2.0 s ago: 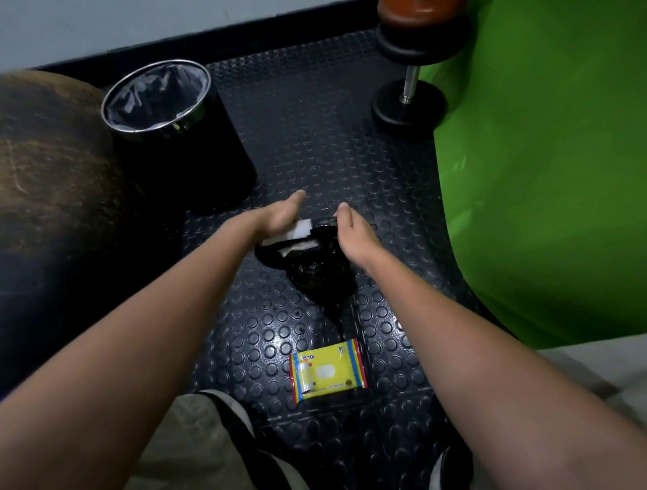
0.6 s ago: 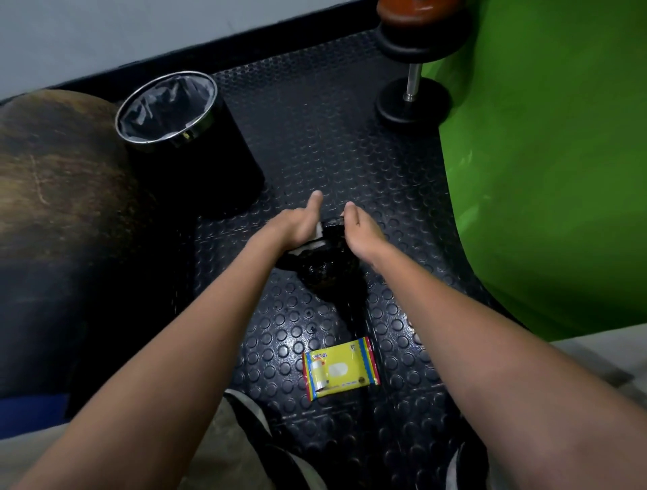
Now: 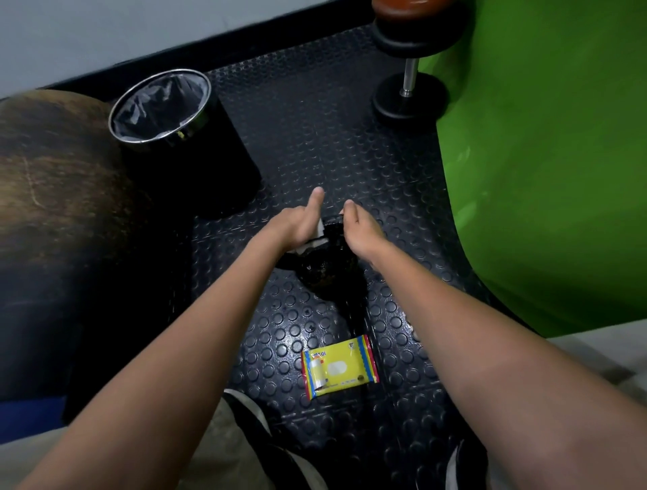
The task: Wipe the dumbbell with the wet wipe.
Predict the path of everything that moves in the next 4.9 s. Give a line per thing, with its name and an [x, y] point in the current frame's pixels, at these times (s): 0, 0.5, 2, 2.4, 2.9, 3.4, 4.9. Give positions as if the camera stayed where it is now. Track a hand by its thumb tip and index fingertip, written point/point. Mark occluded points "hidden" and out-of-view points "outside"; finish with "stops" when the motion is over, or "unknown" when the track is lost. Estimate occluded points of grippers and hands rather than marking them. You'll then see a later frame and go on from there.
white wet wipe: [314, 237] [300, 241] [278, 241] [290, 234] [306, 226] [292, 231] [285, 237]
left hand: [322, 187]/[308, 211] [304, 195]/[294, 223] [266, 243]/[283, 240] [262, 231]/[273, 248] [308, 239]/[306, 218] [289, 232]/[296, 235] [270, 231]/[289, 237]

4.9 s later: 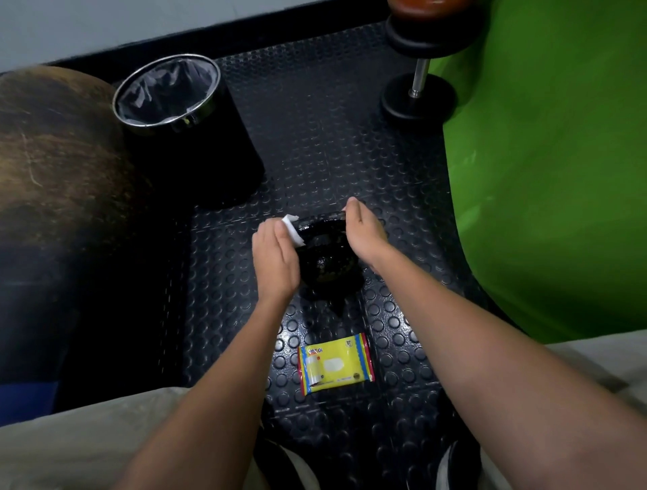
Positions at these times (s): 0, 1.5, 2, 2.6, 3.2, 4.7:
white wet wipe: [290, 230] [286, 227] [301, 228] [272, 236] [314, 228] [294, 228]
left hand: [275, 224]/[294, 231] [273, 223]/[286, 238] [285, 225]/[298, 222] [266, 234]/[282, 244] [305, 227]/[310, 226] [279, 226]/[292, 228]

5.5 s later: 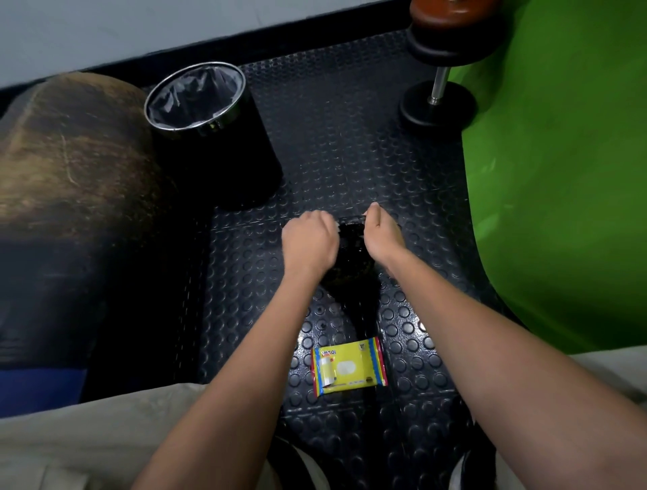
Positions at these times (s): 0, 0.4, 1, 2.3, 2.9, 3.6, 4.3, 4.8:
white wet wipe: [336, 226] [318, 230] [302, 227] [294, 232] [321, 228] [293, 254] [346, 223] [292, 234]
left hand: [321, 220]/[321, 230] [308, 229]/[314, 227] [290, 227]/[301, 241] [283, 234]/[300, 244] [309, 227]/[314, 222] [286, 245]/[304, 244] [335, 219]/[338, 229] [281, 238]/[298, 240]

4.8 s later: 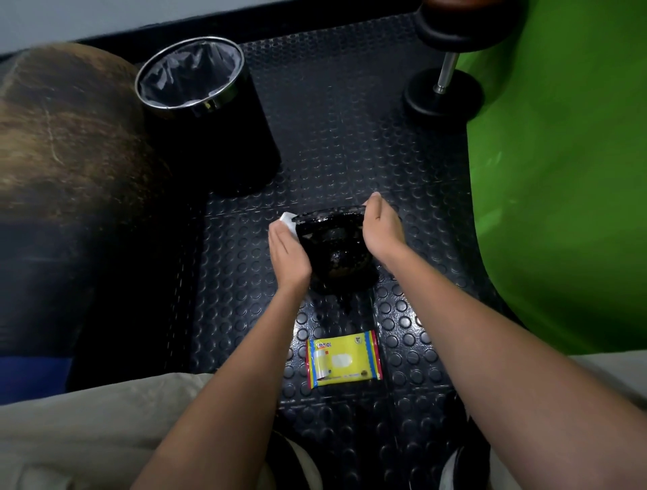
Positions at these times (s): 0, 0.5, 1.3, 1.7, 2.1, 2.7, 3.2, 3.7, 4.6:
white wet wipe: [289, 223] [311, 215] [284, 226] [320, 211] [320, 219] [287, 243] [315, 222] [329, 221] [302, 244]
left hand: [278, 227]/[296, 230] [297, 211]/[310, 227] [275, 227]/[298, 226] [297, 206]/[313, 220] [309, 220]/[315, 211] [284, 242]/[304, 243] [304, 207]/[308, 230] [318, 220]/[327, 218] [286, 234]/[306, 241]

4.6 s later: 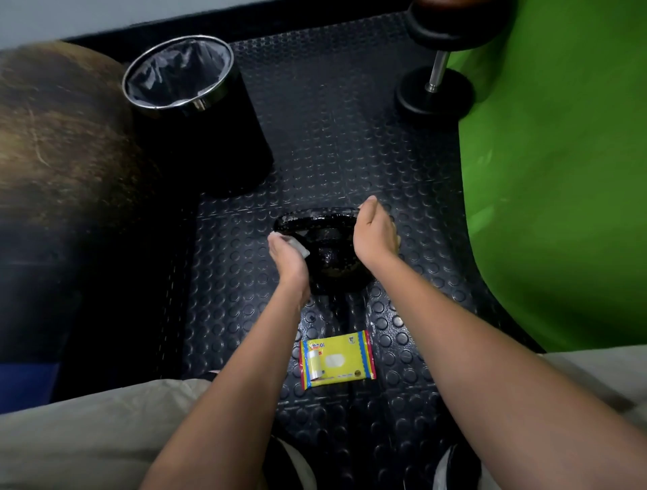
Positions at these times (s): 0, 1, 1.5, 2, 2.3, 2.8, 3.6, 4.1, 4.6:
white wet wipe: [294, 245] [301, 223] [287, 215] [322, 219] [310, 225] [304, 227] [297, 225] [277, 223] hidden
left hand: [277, 235]/[298, 241] [298, 202]/[300, 222] [274, 219]/[291, 224] [311, 210]/[310, 208] [289, 211]/[301, 225] [298, 205]/[296, 231] [278, 214]/[297, 235] [272, 226]/[291, 240] [312, 197]/[316, 220]
right hand: [376, 198]/[363, 206] [372, 198]/[358, 208] [373, 194]/[361, 201] [371, 194]/[360, 202] [371, 195]/[358, 206] [374, 195]/[360, 204] [372, 192]/[357, 202] [369, 196]/[353, 217] [372, 194]/[358, 209]

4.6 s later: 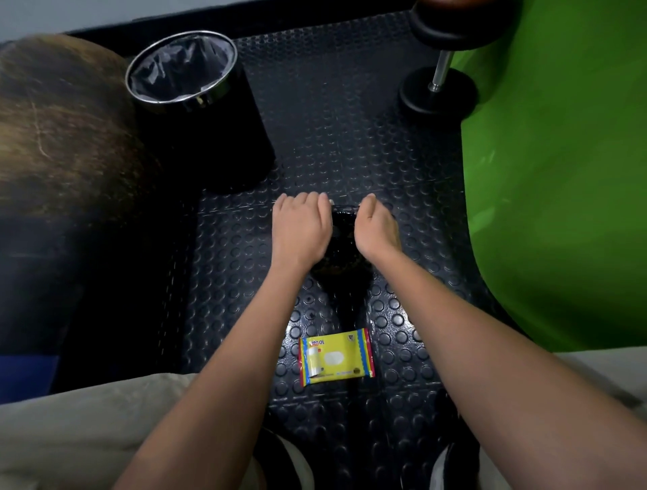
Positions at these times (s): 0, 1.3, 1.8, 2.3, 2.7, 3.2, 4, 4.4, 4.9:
white wet wipe: hidden [299, 210] [327, 209] [287, 217] [282, 216] [342, 206] [285, 243] [294, 232] [305, 216]
left hand: [314, 195]/[318, 217] [287, 203]/[299, 223] [316, 211]/[319, 215] [272, 218]/[294, 217] [273, 218]/[284, 234] [332, 206]/[330, 217] [279, 236]/[296, 236] [303, 207]/[309, 217] [286, 210]/[301, 218]

